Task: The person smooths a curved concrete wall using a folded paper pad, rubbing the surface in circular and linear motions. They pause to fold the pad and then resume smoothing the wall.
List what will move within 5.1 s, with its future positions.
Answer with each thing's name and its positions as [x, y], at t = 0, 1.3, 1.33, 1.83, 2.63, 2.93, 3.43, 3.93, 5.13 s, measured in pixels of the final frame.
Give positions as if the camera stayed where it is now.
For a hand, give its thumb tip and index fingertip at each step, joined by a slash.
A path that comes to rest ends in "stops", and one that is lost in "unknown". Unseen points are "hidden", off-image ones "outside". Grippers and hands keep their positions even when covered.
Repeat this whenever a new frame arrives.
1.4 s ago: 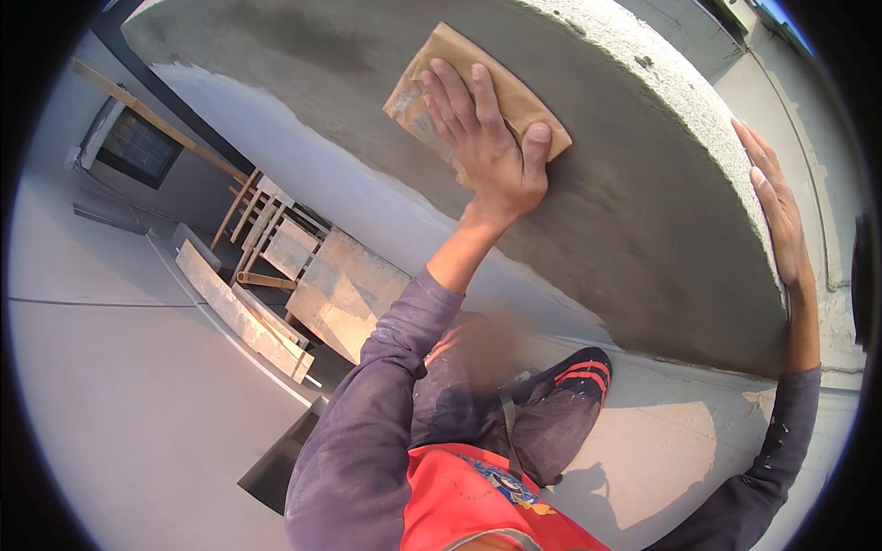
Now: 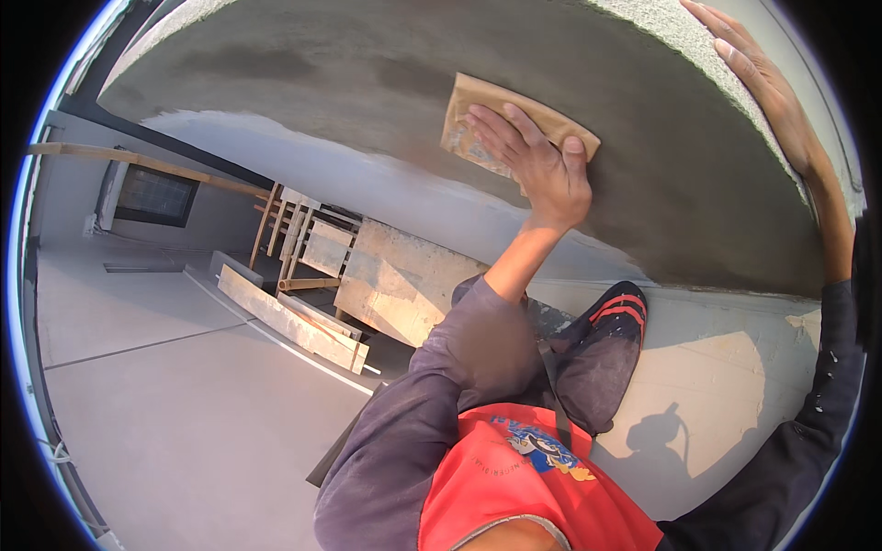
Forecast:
folded brown paper pad: [513, 132] [487, 144] [494, 155] [392, 50] [448, 96] [409, 94] [481, 166] [507, 172] [315, 57]
left hand: [578, 141]/[500, 104] [529, 146]/[452, 120] [514, 136]/[437, 114] [479, 87]/[389, 65] [442, 93]/[373, 82] [425, 81]/[361, 74] [511, 143]/[416, 124] [538, 170]/[454, 138] [336, 28]/[249, 35]

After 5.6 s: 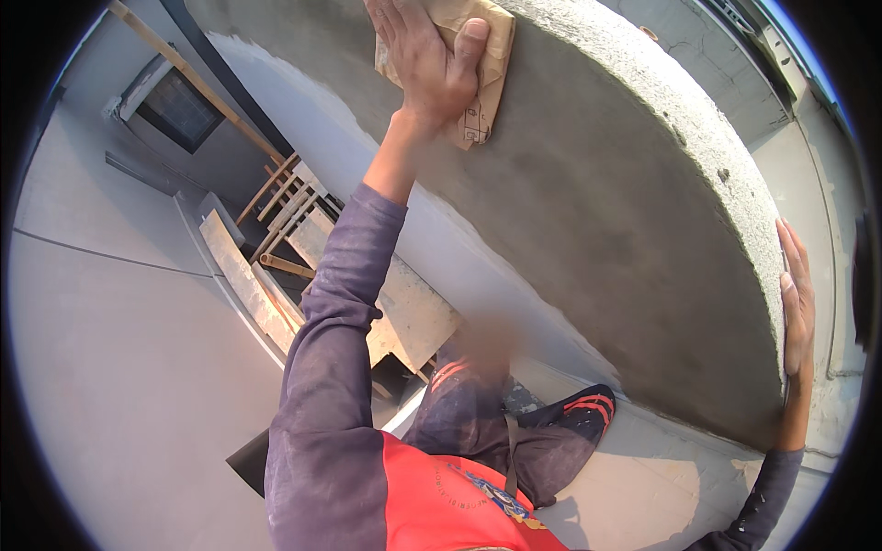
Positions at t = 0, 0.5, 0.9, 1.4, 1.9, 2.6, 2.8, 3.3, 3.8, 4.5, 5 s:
folded brown paper pad: [446, 59] [455, 124] [455, 124] [455, 125] [515, 221] [570, 254] [586, 265] [573, 240] [503, 133] [403, 55] [413, 99]
left hand: [480, 41]/outside [494, 133]/[411, 66] unknown

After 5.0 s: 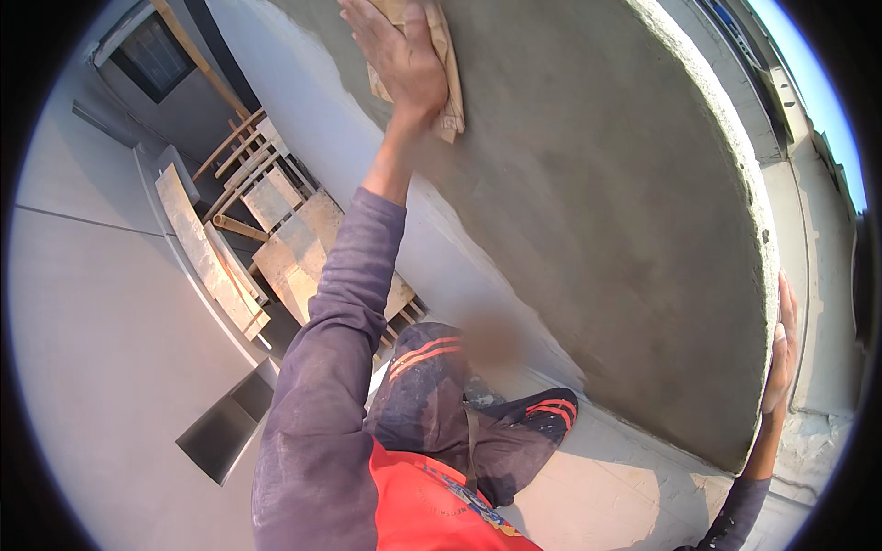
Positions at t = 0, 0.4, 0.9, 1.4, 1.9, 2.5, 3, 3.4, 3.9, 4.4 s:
folded brown paper pad: [413, 58] [517, 132] [473, 96] [363, 14] [387, 19] [478, 97] [458, 88] [479, 137] [419, 50] [333, 1]
left hand: [433, 24]/[362, 3] [564, 133]/[471, 45] [478, 59]/[405, 24] outside outside/[346, 2] [513, 87]/[471, 24] [456, 40]/[396, 16] [476, 88]/[419, 64] [409, 19]/[366, 7] outside

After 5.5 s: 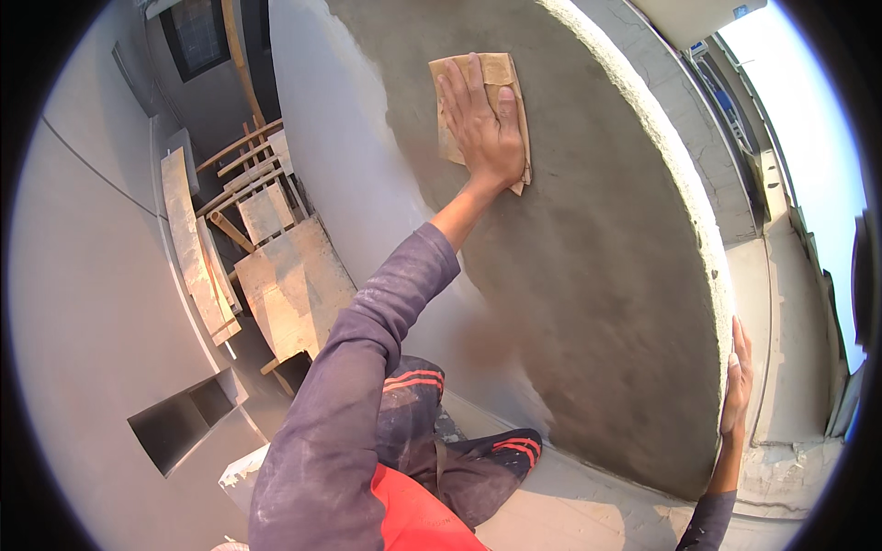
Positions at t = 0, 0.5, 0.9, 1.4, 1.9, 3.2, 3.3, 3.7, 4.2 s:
folded brown paper pad: [481, 116] [409, 56] [449, 83] [492, 161] [460, 118] [460, 71] [501, 128] [491, 154] [424, 63]
left hand: [507, 92]/[466, 59] [417, 31]/[420, 35] [503, 100]/[461, 61] [533, 170]/[506, 122] [462, 67]/[415, 42] [495, 40]/[436, 5] [532, 135]/[488, 70] [531, 152]/[478, 96] [449, 28]/[409, 11]

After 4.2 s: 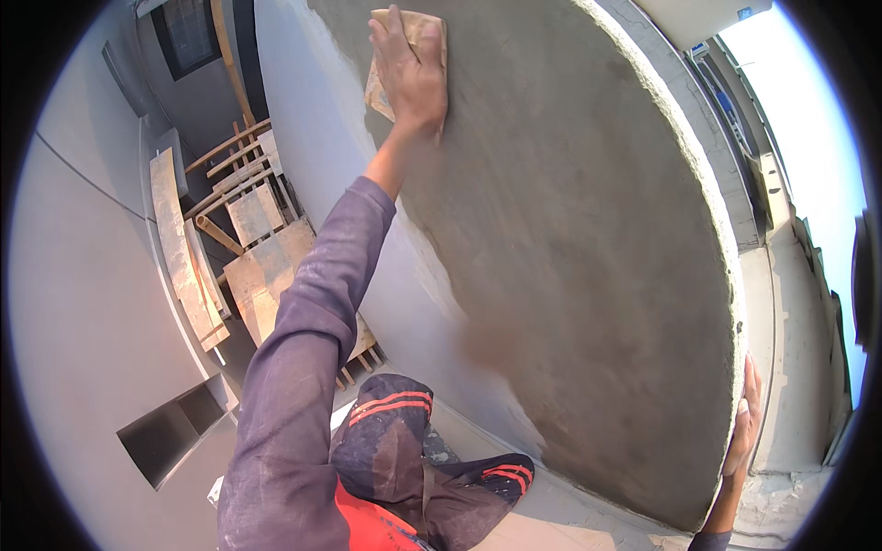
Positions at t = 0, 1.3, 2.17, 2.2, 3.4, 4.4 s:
folded brown paper pad: [408, 66] [514, 190] [480, 131] [456, 130] [595, 315] [586, 355]
left hand: [435, 25]/[393, 7] [538, 128]/[500, 54] [582, 231]/[549, 147] [575, 224]/[535, 141] [616, 368]/[629, 311] [613, 393]/[593, 320]
right hand: [742, 404]/[747, 356] [743, 402]/[747, 359] [729, 409]/[736, 365] [724, 410]/[731, 367] [741, 391]/[744, 348] [743, 381]/[739, 334]

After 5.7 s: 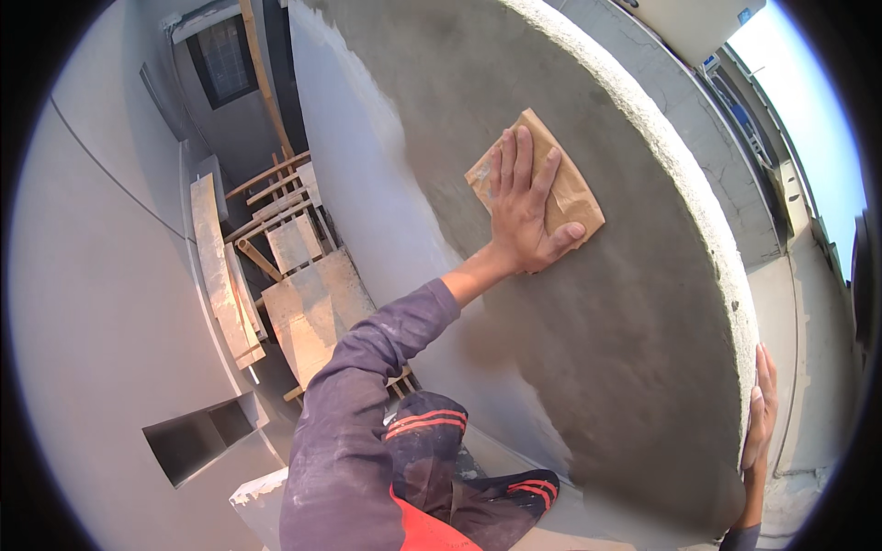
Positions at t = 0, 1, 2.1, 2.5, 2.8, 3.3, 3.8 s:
folded brown paper pad: [535, 187] [455, 101] [640, 400] [641, 398] [594, 429] [612, 419] [634, 407]
left hand: [580, 221]/[553, 145] [466, 56]/[422, 54] [645, 449]/[674, 415] [622, 458]/[651, 441] [600, 457]/[627, 447] unknown
right hand: [757, 389]/[763, 347] [751, 379]/[754, 338] [752, 379]/[756, 346] [753, 352]/[751, 322] [733, 357]/[732, 327] [738, 356]/[737, 327] [743, 345]/[740, 316]

